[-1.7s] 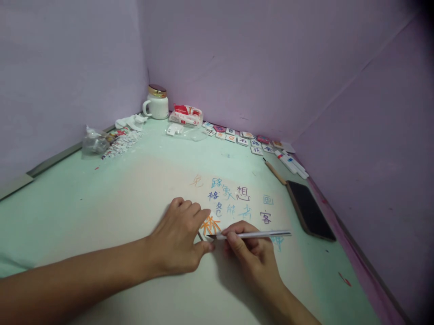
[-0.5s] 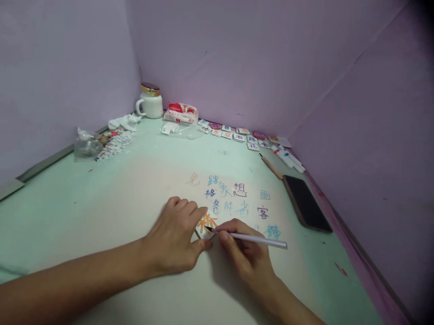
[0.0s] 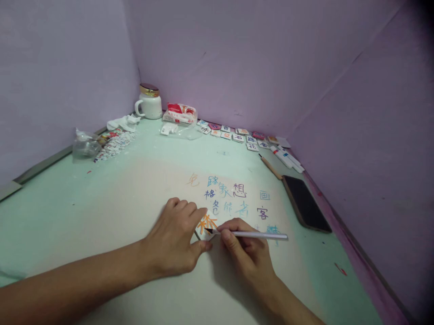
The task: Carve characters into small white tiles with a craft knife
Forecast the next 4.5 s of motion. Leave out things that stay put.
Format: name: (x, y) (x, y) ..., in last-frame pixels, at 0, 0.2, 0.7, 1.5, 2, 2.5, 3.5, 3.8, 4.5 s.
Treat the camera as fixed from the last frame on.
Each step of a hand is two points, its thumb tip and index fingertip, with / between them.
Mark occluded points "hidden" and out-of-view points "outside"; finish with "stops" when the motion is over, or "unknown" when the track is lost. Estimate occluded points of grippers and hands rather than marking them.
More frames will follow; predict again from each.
silver craft knife: (246, 234) (246, 236) (246, 238) (245, 231) (242, 224) (244, 224) (242, 224) (241, 223) (243, 228)

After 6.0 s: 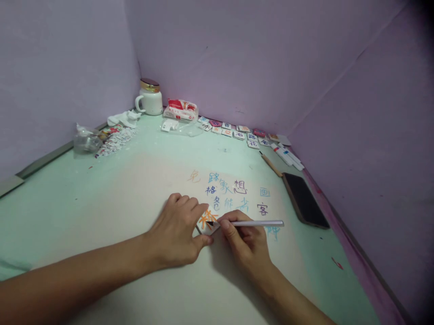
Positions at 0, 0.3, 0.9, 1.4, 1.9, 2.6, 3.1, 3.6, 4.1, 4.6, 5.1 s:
silver craft knife: (245, 223) (250, 230) (252, 247) (237, 243) (235, 240) (233, 243) (234, 244) (242, 238) (248, 221) (259, 202) (255, 212)
left hand: (207, 234)/(207, 216) (209, 236)/(210, 208) (196, 233)/(209, 212) (202, 233)/(208, 211) (202, 234)/(207, 212) (203, 234)/(207, 213) (205, 235)/(207, 215) (206, 236)/(207, 214) (212, 240)/(213, 212) (202, 233)/(212, 207) (211, 240)/(215, 210)
right hand: (222, 220)/(218, 226) (224, 225)/(219, 231) (261, 219)/(238, 217) (242, 245)/(225, 242) (236, 241)/(224, 246) (228, 241)/(216, 242) (226, 239)/(219, 242) (231, 233)/(226, 235) (248, 220)/(240, 216) (246, 203)/(240, 204) (242, 212)/(231, 212)

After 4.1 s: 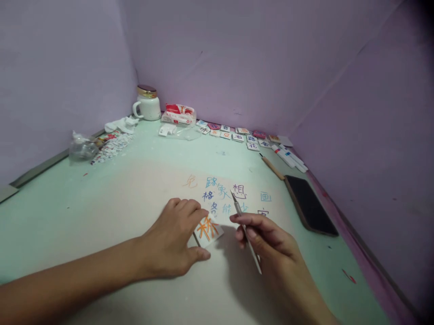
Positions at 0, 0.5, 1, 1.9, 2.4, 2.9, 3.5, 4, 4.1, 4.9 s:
silver craft knife: (245, 231) (256, 210) (252, 221) (245, 221) (242, 212) (248, 218) (262, 207) (260, 206) (259, 210) (253, 243)
left hand: (208, 251)/(209, 220) (197, 243)/(208, 214) (207, 251)/(212, 217) (207, 249)/(202, 224) (206, 248)/(201, 225) (207, 246)/(199, 227) (188, 216)/(174, 240) (192, 215)/(195, 217) (202, 236)/(210, 220) (204, 253)/(209, 231)
right hand: (245, 229)/(236, 225) (242, 211)/(236, 212) (239, 220)/(226, 221) (222, 221)/(220, 228) (219, 213)/(223, 227) (222, 216)/(221, 229) (247, 198)/(246, 210) (245, 200)/(244, 213) (243, 204)/(241, 218) (225, 238)/(222, 247)

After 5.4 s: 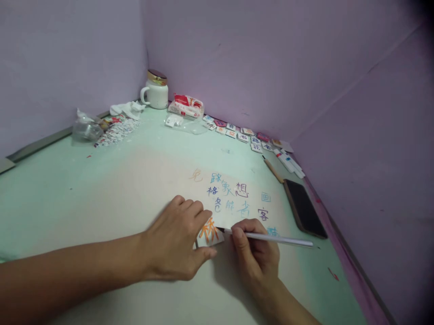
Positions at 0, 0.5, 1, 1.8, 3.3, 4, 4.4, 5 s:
silver craft knife: (264, 237) (264, 241) (267, 243) (258, 252) (257, 251) (258, 247) (259, 243) (260, 241)
left hand: (212, 249)/(209, 227) (195, 243)/(216, 223) (205, 254)/(214, 226) stops
right hand: (236, 229)/(232, 237) (236, 232)/(231, 240) (236, 235)/(232, 240) (228, 241)/(225, 251) (227, 242)/(225, 248) (228, 240)/(226, 248) (230, 237)/(228, 245) (231, 236)/(230, 245)

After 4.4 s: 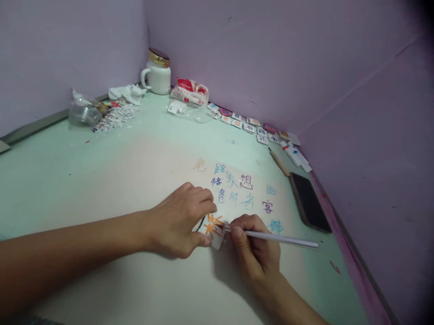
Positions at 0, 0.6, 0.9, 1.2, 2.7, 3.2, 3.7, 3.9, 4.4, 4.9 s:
small white tile with orange character: (213, 228) (213, 228) (213, 228) (213, 227) (215, 232) (218, 211) (216, 213) (222, 210) (216, 214) (225, 210)
silver craft knife: (266, 236) (266, 234) (265, 233) (264, 234) (276, 207) (277, 206) (284, 208) (275, 223) (255, 225) (267, 224)
left hand: (207, 241)/(213, 219) (207, 242)/(214, 219) (206, 241)/(214, 219) (208, 242)/(214, 219) (206, 234)/(224, 219) (215, 223)/(219, 195) (208, 219)/(226, 204) (209, 216)/(238, 202) (215, 212)/(224, 188) (209, 220)/(225, 190)
right hand: (234, 228)/(232, 236) (236, 227)/(234, 237) (236, 228)/(235, 241) (234, 227)/(231, 237) (273, 197)/(266, 208) (272, 195)/(264, 206) (275, 197)/(260, 202) (253, 209)/(247, 203) (226, 220)/(236, 211) (236, 214)/(248, 211)

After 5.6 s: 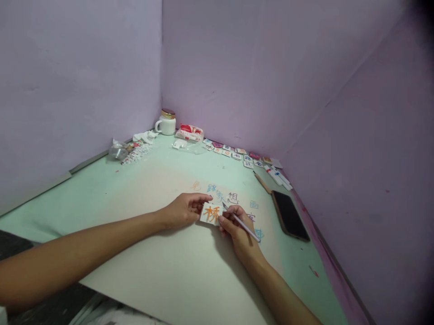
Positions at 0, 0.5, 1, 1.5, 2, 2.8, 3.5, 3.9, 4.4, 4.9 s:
small white tile with orange character: (212, 213) (211, 213) (211, 214) (201, 219) (201, 221) (202, 224) stops
silver craft knife: (241, 223) (241, 221) (241, 222) (233, 219) (241, 222) (232, 231) (236, 233) (236, 234) (237, 236) (236, 238)
left hand: (201, 221)/(212, 201) (203, 219)/(211, 201) (203, 216)/(211, 201) (199, 217)/(205, 211) (203, 228)/(208, 217) (203, 231)/(209, 220) (205, 231)/(211, 222) (205, 231)/(209, 223) stops
right hand: (218, 216)/(229, 214) (220, 214)/(227, 212) (220, 214)/(227, 212) (239, 212)/(233, 204) (237, 220)/(235, 215) (228, 230)/(222, 229) (229, 226)/(222, 232) (229, 226)/(223, 234) (229, 226)/(223, 235) (233, 231)/(222, 233)

